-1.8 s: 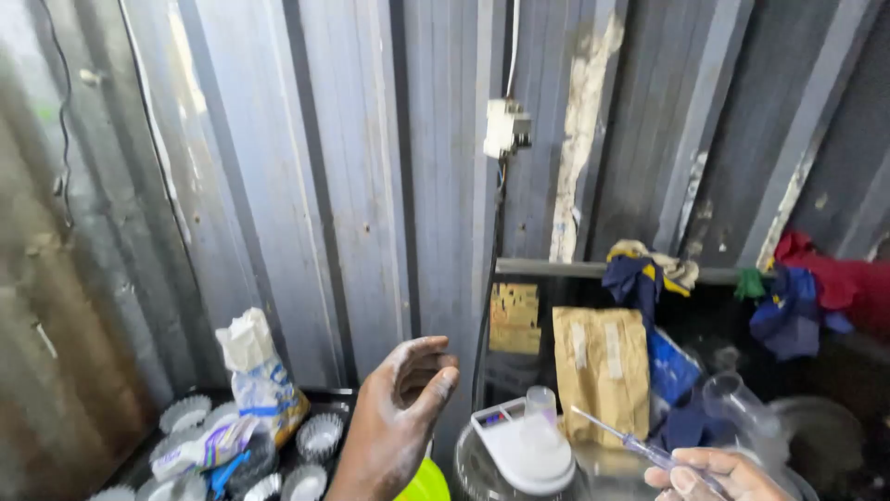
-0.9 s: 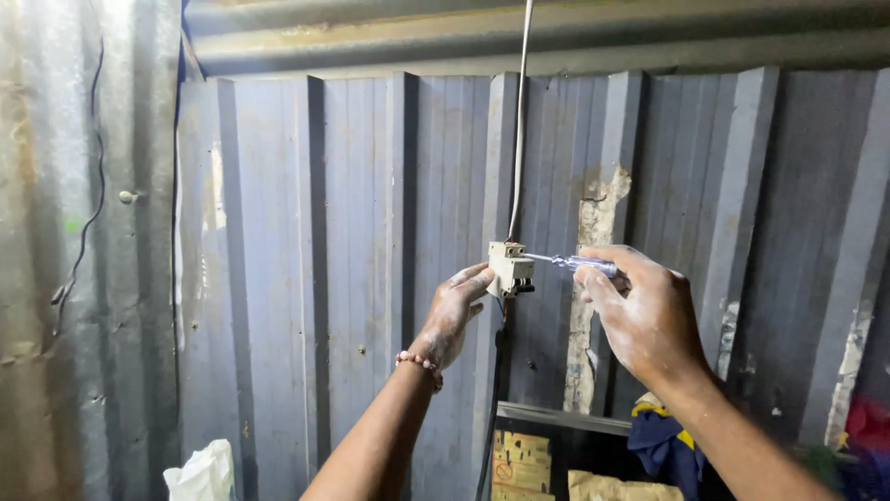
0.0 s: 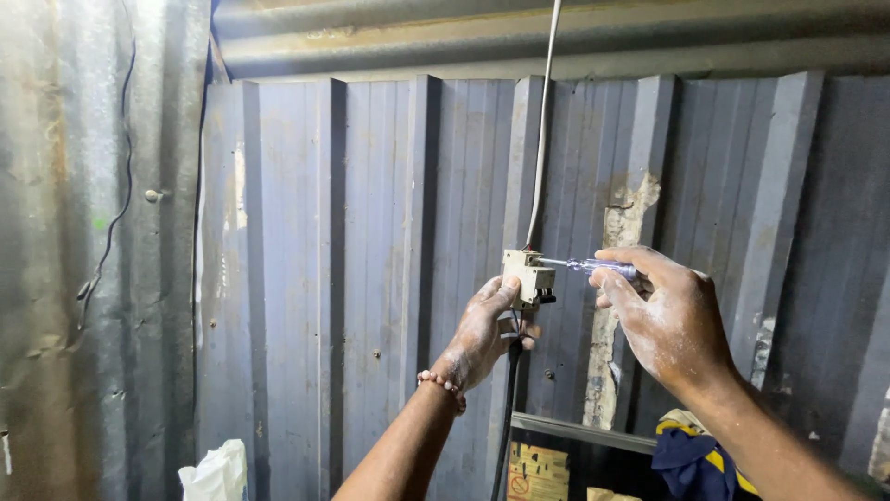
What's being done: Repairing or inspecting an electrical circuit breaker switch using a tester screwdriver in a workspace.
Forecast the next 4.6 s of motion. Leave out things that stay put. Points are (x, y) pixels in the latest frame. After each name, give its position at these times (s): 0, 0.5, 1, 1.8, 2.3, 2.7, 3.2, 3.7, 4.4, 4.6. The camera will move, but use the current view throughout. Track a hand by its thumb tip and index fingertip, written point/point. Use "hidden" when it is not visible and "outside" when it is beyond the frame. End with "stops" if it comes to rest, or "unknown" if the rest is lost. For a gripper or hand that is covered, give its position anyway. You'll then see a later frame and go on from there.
right hand: (597, 275)/(593, 261) (596, 275)/(590, 264) (592, 265)/(586, 280) (581, 262)/(592, 274) (580, 260)/(582, 263) (578, 262)/(580, 270) (599, 270)/(595, 258) (590, 260)/(587, 274) (583, 268)/(583, 260) (585, 254)/(605, 281)

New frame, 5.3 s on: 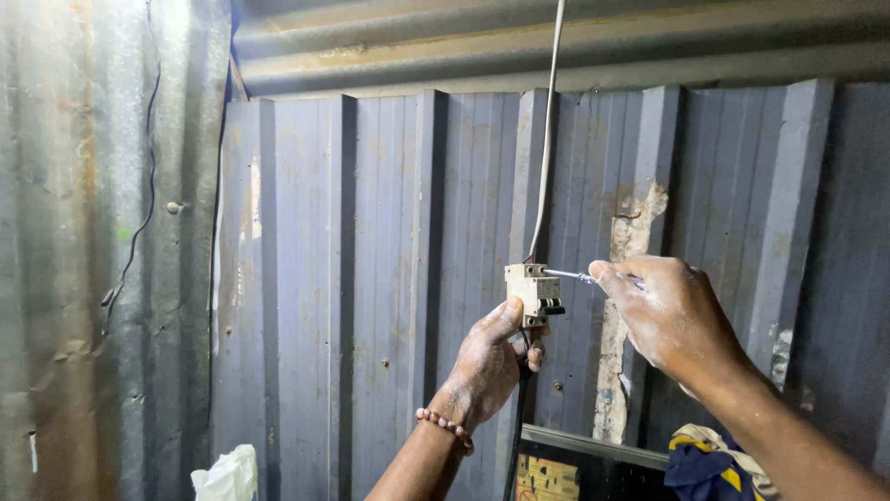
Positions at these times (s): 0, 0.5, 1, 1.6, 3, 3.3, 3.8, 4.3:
white circuit breaker: (531, 294) (535, 297) (541, 313) (544, 441) outside outside outside outside
clear-handled tester screwdriver: (588, 278) (588, 273) (611, 309) outside outside outside outside outside
black power cable: (519, 420) (518, 420) (531, 433) outside outside outside outside outside
left hand: (520, 298)/(544, 293) (524, 301)/(546, 301) (528, 317)/(551, 312) (522, 447)/(560, 453) outside outside outside outside
right hand: (594, 267)/(616, 314) (603, 287)/(585, 287) (600, 314)/(607, 312) outside outside outside outside outside

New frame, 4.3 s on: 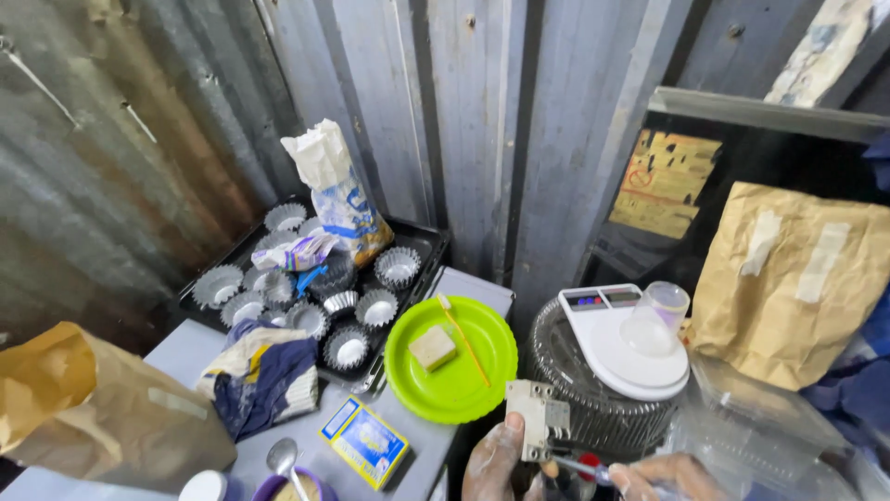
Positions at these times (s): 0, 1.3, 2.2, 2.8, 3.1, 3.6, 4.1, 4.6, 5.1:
white circuit breaker: (535, 419) outside outside outside outside outside outside outside outside
clear-handled tester screwdriver: (601, 475) outside outside outside outside outside outside outside outside
black power cable: (551, 487) outside outside outside outside outside outside outside outside
left hand: (515, 414)/(551, 425) outside outside outside outside outside outside outside outside
right hand: (612, 471)/(628, 473) outside outside outside outside outside outside outside outside

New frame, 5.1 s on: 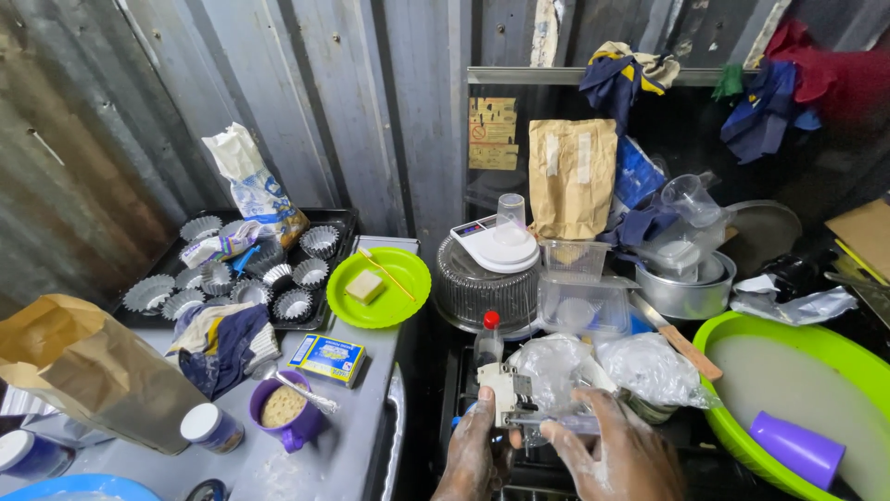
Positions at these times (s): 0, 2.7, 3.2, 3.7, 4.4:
white circuit breaker: (502, 392) hidden hidden outside outside
clear-handled tester screwdriver: (559, 424) hidden hidden outside outside
black power cable: (498, 454) (546, 489) outside (506, 477) (492, 466)
left hand: (486, 385)/(519, 407) (526, 444)/(538, 444) outside outside/(465, 499) (455, 494)/(457, 489)

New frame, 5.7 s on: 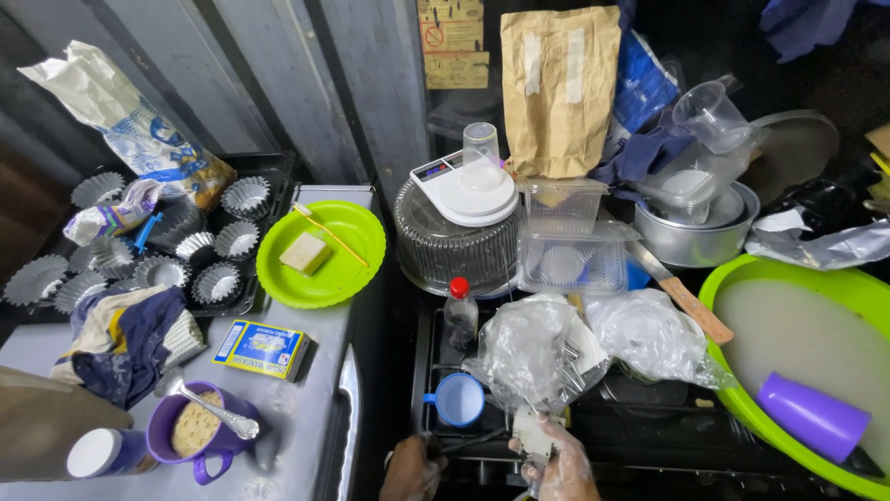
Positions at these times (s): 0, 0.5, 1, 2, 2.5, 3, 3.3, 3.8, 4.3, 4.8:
white circuit breaker: (533, 433) (554, 435) (590, 450) outside outside outside outside outside outside outside
clear-handled tester screwdriver: hidden (537, 408) hidden hidden outside outside outside outside outside outside
left hand: (444, 458)/(443, 448) (412, 433)/(404, 408) (442, 442)/(431, 428) (490, 496)/(475, 483) outside outside outside outside outside outside
right hand: (540, 416)/(532, 411) (564, 418)/(548, 416) (600, 433)/(585, 431) outside outside outside outside outside outside outside

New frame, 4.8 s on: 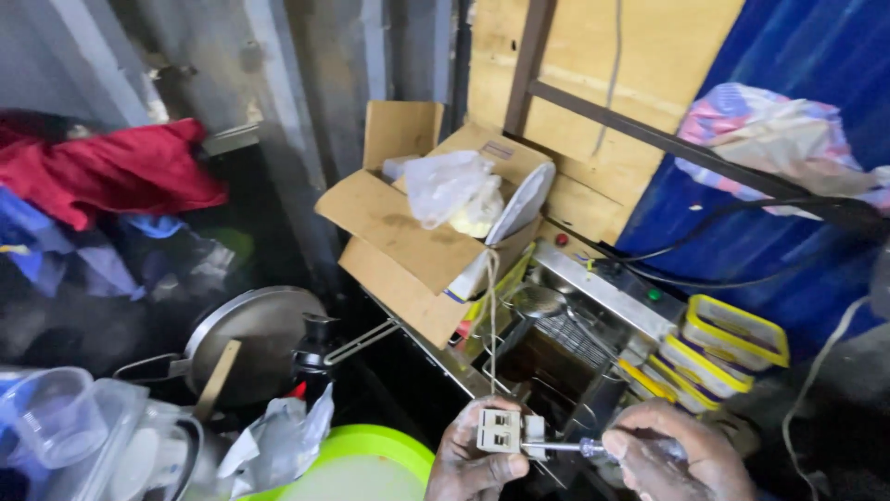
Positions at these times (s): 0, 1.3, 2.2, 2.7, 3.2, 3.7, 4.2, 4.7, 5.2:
white circuit breaker: (509, 433) (593, 353) (549, 375) (543, 375) (534, 351) (550, 345) (562, 340) (567, 338) (574, 332)
clear-handled tester screwdriver: (595, 448) (645, 331) (606, 341) (609, 343) (605, 358) (623, 329) (621, 312) (614, 306) (613, 291)
left hand: (527, 464)/(515, 411) (616, 363)/(589, 336) (575, 383)/(552, 357) (564, 383)/(544, 354) (515, 347)/(534, 349) (530, 337)/(560, 338) (545, 328)/(568, 329) (549, 325)/(578, 327) (552, 317)/(586, 322)
right hand: (614, 438)/(617, 434) (649, 335)/(649, 324) (624, 340)/(619, 338) (622, 349)/(618, 344) (630, 367)/(615, 341) (633, 328)/(621, 316) (620, 312)/(629, 314) (608, 287)/(625, 297) (601, 299)/(600, 262)

